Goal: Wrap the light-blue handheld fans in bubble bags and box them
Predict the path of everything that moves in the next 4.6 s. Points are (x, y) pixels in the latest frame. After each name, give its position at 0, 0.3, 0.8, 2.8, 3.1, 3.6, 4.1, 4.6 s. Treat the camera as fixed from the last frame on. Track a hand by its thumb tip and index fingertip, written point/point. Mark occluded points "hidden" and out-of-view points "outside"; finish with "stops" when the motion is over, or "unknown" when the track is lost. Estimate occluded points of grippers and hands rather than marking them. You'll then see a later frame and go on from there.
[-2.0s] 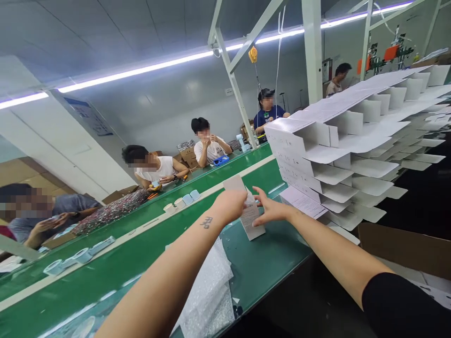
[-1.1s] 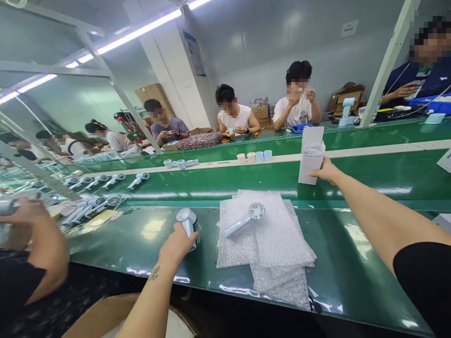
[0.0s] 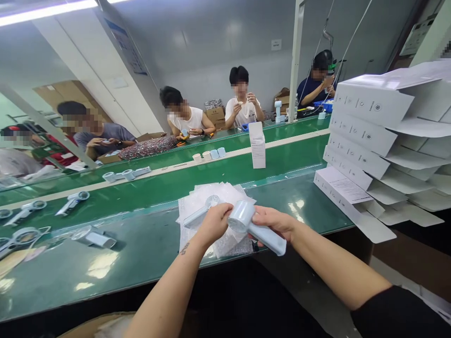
light-blue handheld fan: (255, 226) (253, 225) (263, 234) (270, 156) (281, 161) (302, 166) (321, 160) (347, 153)
bubble bag: (227, 211) (235, 207) (242, 202) (257, 158) (262, 166) (270, 167) (280, 162) (291, 157)
white fan box: hidden hidden hidden hidden (350, 177) (342, 184) (324, 175) (326, 198)
left hand: (230, 211)/(235, 215) (226, 210)/(229, 213) (253, 228)/(243, 213) (256, 152)/(243, 134) (261, 161)/(255, 159) (265, 162)/(260, 160) unknown
right hand: (255, 221)/(246, 217) (247, 217)/(247, 215) (259, 216)/(255, 214) (249, 138)/(249, 135) (346, 175)/(348, 173) (352, 214)/(357, 210) (331, 196)/(328, 190) (324, 193)/(324, 180)

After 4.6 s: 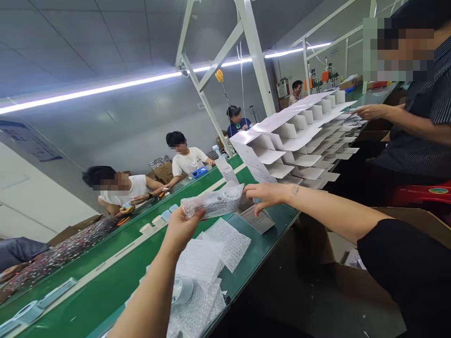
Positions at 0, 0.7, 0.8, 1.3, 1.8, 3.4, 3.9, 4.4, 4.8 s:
light-blue handheld fan: (213, 203) (253, 190) hidden hidden hidden hidden hidden hidden hidden
bubble bag: (211, 203) (252, 186) hidden hidden hidden hidden hidden hidden hidden
white fan box: (257, 217) (259, 205) (261, 214) (252, 211) hidden (175, 212) stops
white fan box: hidden hidden hidden (204, 244) (204, 244) (207, 224) (194, 214) (215, 219) (215, 219)
white fan box: hidden hidden hidden (213, 214) (213, 214) (213, 214) (214, 213) (217, 211) (222, 209)
white fan box: hidden hidden hidden (273, 182) (252, 199) hidden (246, 201) stops
light-blue handheld fan: outside outside outside outside outside hidden outside (174, 307) (276, 247)
left hand: (210, 208)/(205, 204) (250, 190)/(249, 185) (252, 196)/(252, 199) (253, 220)/(253, 210) unknown
right hand: (253, 214)/(250, 204) (260, 210)/(256, 192) (261, 211)/(257, 193) (255, 216)/(248, 192) (260, 202)/(261, 189) (218, 237)/(219, 207) (203, 225)/(207, 192) (210, 226)/(214, 212) (264, 235)/(262, 237)

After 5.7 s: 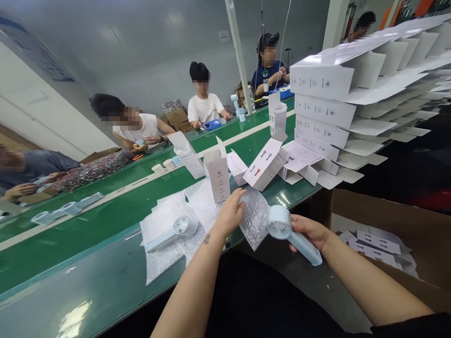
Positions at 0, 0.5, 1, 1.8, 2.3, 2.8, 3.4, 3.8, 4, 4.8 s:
white fan box: (217, 172) (217, 172) (217, 172) (217, 172) (217, 172) (217, 172) (217, 172) (217, 172) (217, 172) (242, 211)
light-blue handheld fan: (293, 235) (277, 196) (264, 230) (269, 262) (282, 270) (283, 265) (310, 320) (279, 272) (266, 255) (199, 193)
bubble bag: (254, 216) (247, 212) (233, 224) (236, 220) (240, 212) (250, 210) (273, 286) (277, 273) (266, 254) (206, 184)
left hand: (246, 206)/(250, 198) (236, 212)/(230, 204) (235, 244)/(234, 234) (240, 241)/(245, 241) (259, 258)/(265, 256) (253, 258)/(255, 256) (282, 302)/(291, 292) (288, 307)/(268, 251) (259, 266)/(256, 256) (192, 193)/(192, 188)
right hand: (291, 228)/(281, 227) (276, 180)/(261, 184) (263, 220)/(255, 225) (262, 258)/(256, 247) (269, 260)/(265, 239) (278, 254)/(281, 246) (302, 301)/(315, 302) (273, 270)/(286, 266) (237, 196)/(243, 194) (245, 213)/(234, 182)

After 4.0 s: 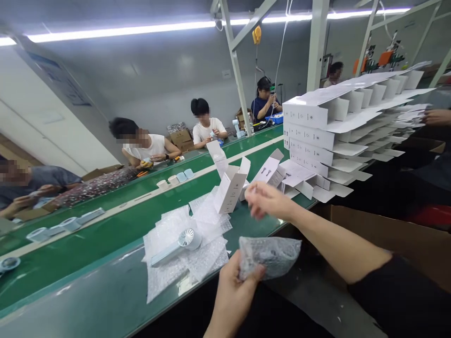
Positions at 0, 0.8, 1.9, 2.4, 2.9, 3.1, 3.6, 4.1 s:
white fan box: (232, 188) (245, 220) (184, 167) (188, 177) (199, 166) stops
light-blue handheld fan: (269, 257) (218, 193) hidden hidden hidden hidden hidden hidden
bubble bag: (269, 257) (216, 193) hidden hidden hidden hidden hidden hidden
left hand: (263, 266)/(260, 259) (207, 198)/(206, 195) (117, 294)/(120, 303) unknown
right hand: (244, 202)/(248, 202) (249, 220)/(239, 192) (180, 180)/(179, 161) (178, 189)/(185, 173) (145, 252)/(148, 243) outside outside outside/(139, 330)

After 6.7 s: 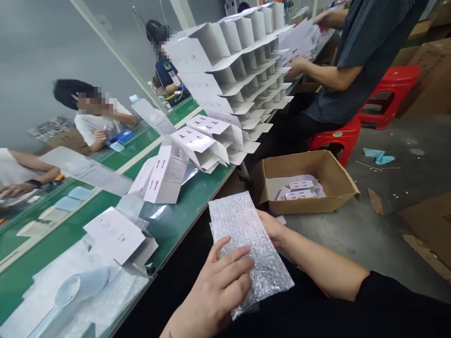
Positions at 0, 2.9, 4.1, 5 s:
bunch of bubble bags: (248, 244) (230, 233) hidden hidden
left hand: (238, 283)/(254, 288) (212, 228)/(213, 237) unknown
right hand: (241, 223)/(238, 220) (291, 168)/(283, 172) unknown

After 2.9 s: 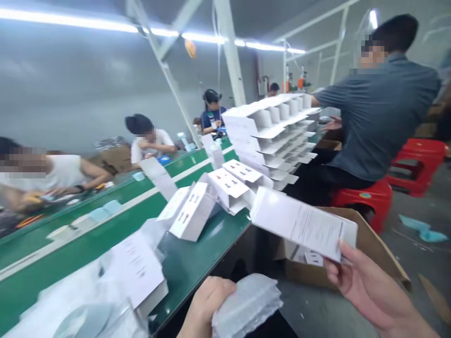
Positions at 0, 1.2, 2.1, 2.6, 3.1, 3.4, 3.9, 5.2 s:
light-blue handheld fan: (81, 324) (81, 324) (81, 324) (81, 324) (81, 324) (81, 324) (81, 324) outside
bunch of bubble bags: (247, 303) hidden hidden hidden (253, 297) outside hidden (50, 320)
bubble bag: hidden outside outside (397, 311) (239, 232) outside hidden hidden

